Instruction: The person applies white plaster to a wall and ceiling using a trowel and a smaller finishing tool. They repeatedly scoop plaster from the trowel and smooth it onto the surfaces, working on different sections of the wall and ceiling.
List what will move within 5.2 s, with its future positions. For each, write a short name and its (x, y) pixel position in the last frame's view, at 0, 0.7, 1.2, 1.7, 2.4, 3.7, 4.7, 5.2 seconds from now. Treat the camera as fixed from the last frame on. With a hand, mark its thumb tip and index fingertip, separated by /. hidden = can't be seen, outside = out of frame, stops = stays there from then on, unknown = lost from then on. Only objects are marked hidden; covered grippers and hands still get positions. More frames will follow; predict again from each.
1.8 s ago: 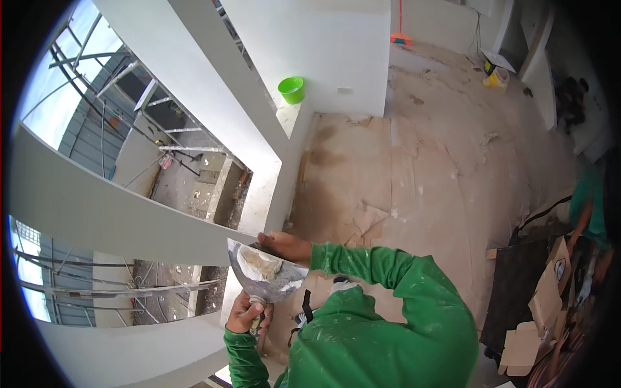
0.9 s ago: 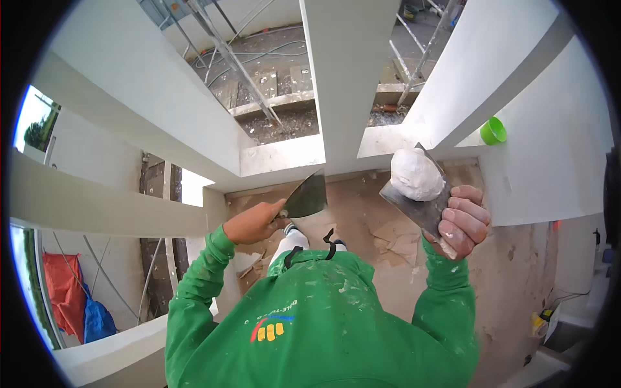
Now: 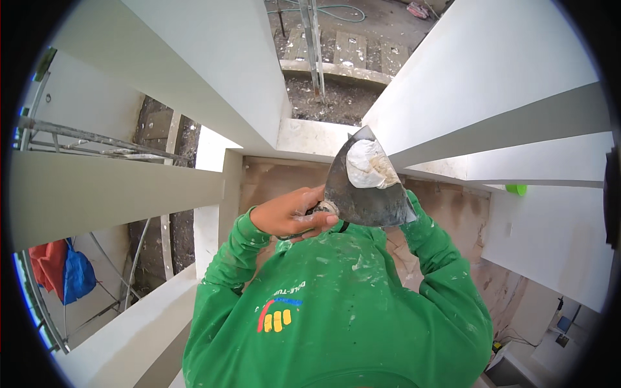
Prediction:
wide putty knife with handle: (361, 189) (299, 56) (270, 73) (281, 107) (284, 105) (312, 114) (307, 111) (318, 78)
small rectangular metal scraper: (397, 152) (336, 57) (368, 45) (334, 65) (299, 94) (294, 52) (292, 57) (317, 62)
lump of white plaster: (370, 165) (307, 40) (259, 65) (274, 104) (275, 106) (307, 115) (302, 113) (300, 71)
left hand: (334, 218)/(345, 198) (315, 87)/(310, 79) (273, 92)/(274, 94) (284, 117)/(286, 119) (295, 112)/(290, 111) (321, 121)/(320, 124) (318, 119)/(316, 120) (310, 91)/(312, 83)
right hand: (363, 144)/(348, 146) (350, 81)/(333, 61) (382, 39)/(371, 37) (341, 61)/(337, 61) (300, 91)/(297, 92) (299, 46)/(296, 48) (293, 48)/(290, 50) (328, 71)/(317, 59)

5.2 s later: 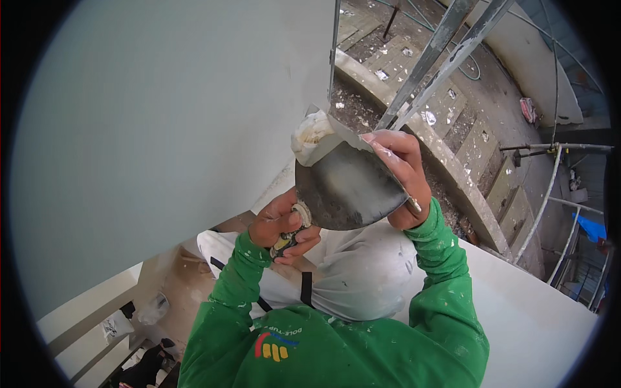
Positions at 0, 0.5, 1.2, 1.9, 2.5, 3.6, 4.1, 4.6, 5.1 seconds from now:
wide putty knife with handle: (340, 187) (316, 128) (223, 195) (247, 191) (249, 193) (258, 195) (254, 201) (310, 203) (280, 151)
small rectangular metal scraper: (364, 150) (374, 119) (327, 109) (332, 119) (306, 141) (322, 130) (322, 73) (341, 190) (373, 120)
lump of white plaster: (312, 138) (332, 103) (185, 193) (209, 187) (211, 190) (224, 192) (225, 195) (278, 154) (289, 134)
left hand: (294, 214)/(321, 184) (318, 192)/(313, 179) (247, 236)/(235, 223) (269, 236)/(257, 218) (271, 238)/(258, 219) (275, 238)/(274, 228) (268, 248)/(271, 238) (265, 239)/(285, 195) (287, 213)/(285, 204)
right hand: (377, 182)/(363, 151) (376, 158)/(359, 140) (317, 120)/(326, 101) (323, 133)/(337, 111) (308, 150)/(312, 130) (321, 131)/(319, 128) (330, 55)/(323, 55) (358, 206)/(329, 188) (371, 166)/(360, 158)

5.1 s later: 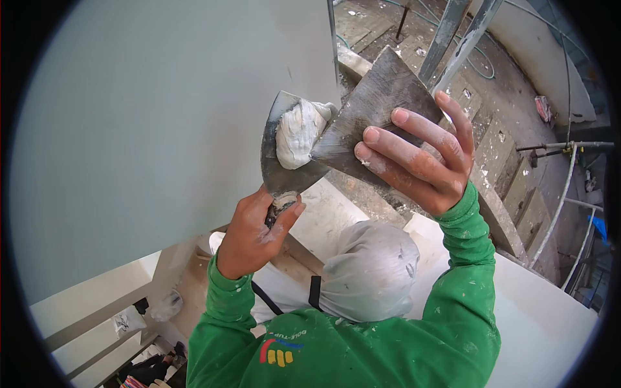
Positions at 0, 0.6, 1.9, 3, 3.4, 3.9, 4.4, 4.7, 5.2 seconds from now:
wide putty knife with handle: (291, 150) (206, 176) (239, 206) (246, 248) (242, 243) (276, 230) (306, 222) (315, 190) (247, 241)
small rectangular metal scraper: (380, 116) (357, 96) (335, 120) (368, 122) (338, 137) (332, 89) (353, 97) (371, 143) (348, 134)
lump of white plaster: (300, 133) (165, 178) (202, 205) (201, 201) (207, 220) (251, 209) (275, 176) (299, 160) (225, 231)
left hand: (298, 211)/(296, 202) (236, 229)/(227, 214) (257, 247)/(252, 233) (232, 270)/(238, 243) (240, 279)/(237, 232) (262, 271)/(274, 236) (275, 258)/(298, 217) (283, 235)/(304, 199) (251, 277)/(249, 240)
right hand: (379, 163)/(368, 155) (359, 117)/(362, 91) (337, 116)/(333, 112) (379, 144)/(366, 121) (341, 136)/(339, 133) (340, 76)/(330, 76) (349, 153)/(322, 73) (401, 161)/(360, 144) (350, 133)/(347, 129)

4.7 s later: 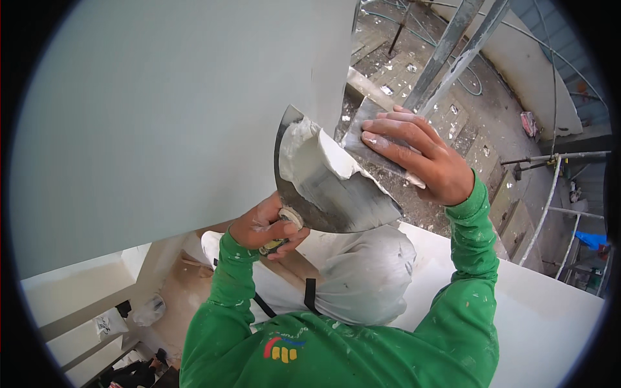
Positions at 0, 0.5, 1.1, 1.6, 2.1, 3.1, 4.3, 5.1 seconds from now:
wide putty knife with handle: (322, 184) (249, 235) (285, 220) (274, 232) (274, 240) (332, 180) (282, 225) (335, 156)
small rectangular metal scraper: (378, 141) (342, 142) (346, 46) (358, 129) (338, 126) (385, 141) (354, 14) (396, 138)
lump of white plaster: (309, 155) (227, 224) (273, 207) (258, 221) (258, 230) (312, 136) (273, 212) (319, 106)
left hand: (291, 227)/(311, 194) (253, 272)/(250, 235) (275, 263)/(287, 237) (267, 275)/(272, 245) (271, 283)/(274, 250) (280, 226)/(305, 182) (274, 269)/(282, 235) (286, 207)/(318, 150)
right hand: (404, 159)/(371, 140) (343, 141)/(341, 137) (375, 10)/(356, 15) (364, 130)/(361, 124) (341, 121)/(336, 118) (412, 159)/(382, 128) outside (421, 161)/(384, 115)

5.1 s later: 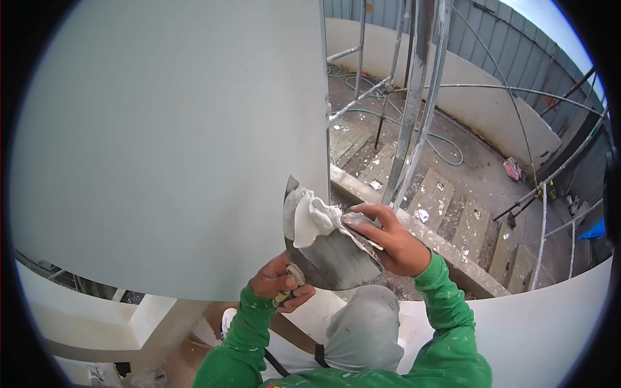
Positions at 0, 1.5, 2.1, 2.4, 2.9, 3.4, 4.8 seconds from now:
wide putty knife with handle: (322, 247) (303, 286) (346, 254) (318, 240) (321, 329) outside hidden
small rectangular metal scraper: (361, 231) (325, 236) (372, 245) (392, 225) (369, 373) hidden hidden
lump of white plaster: (310, 217) (288, 272) (337, 228) (330, 227) (356, 350) hidden hidden
left hand: (294, 280)/(312, 245) (295, 318)/(301, 286) (320, 274)/(336, 255) (314, 266)/(321, 242) (266, 326)/(302, 320) outside unknown
right hand: (383, 243)/(349, 219) (331, 247)/(320, 237) (370, 254)/(358, 231) (408, 219)/(399, 214) (382, 347)/(359, 331) unknown

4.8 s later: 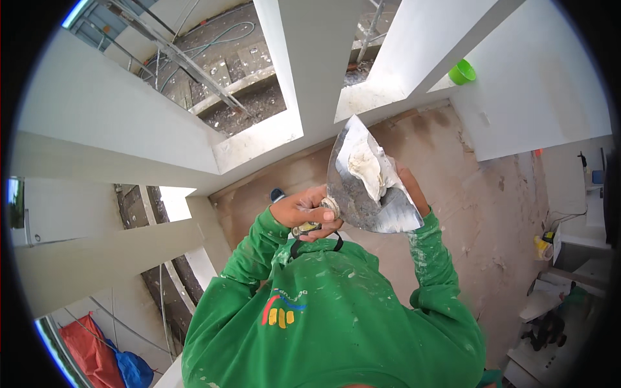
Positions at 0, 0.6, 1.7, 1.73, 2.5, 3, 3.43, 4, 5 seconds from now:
wide putty knife with handle: (364, 189) (243, 146) (220, 129) (220, 126) (174, 92) (247, 138) (236, 120) (197, 135) (189, 134)
small rectangular metal scraper: (396, 173) (319, 150) (255, 79) (258, 69) (230, 69) (235, 33) (228, 106) (238, 85) (251, 44)
lump of white plaster: (369, 167) (248, 127) (211, 119) (213, 116) (172, 73) (213, 55) (241, 110) (201, 129) (189, 129)
left hand: (332, 215)/(345, 208) (229, 188)/(238, 163) (210, 171)/(224, 148) (213, 166)/(227, 144) (205, 99)/(203, 102) (249, 164)/(248, 170) (230, 143)/(238, 148) (193, 153)/(195, 162) (195, 142)/(196, 147)
right hand: (398, 163)/(373, 161) (319, 153)/(313, 138) (271, 92)/(237, 76) (270, 87)/(238, 69) (246, 80)/(234, 77) (245, 27)/(242, 18) (224, 104)/(233, 116) (227, 76)/(239, 86) (250, 30)/(251, 39)

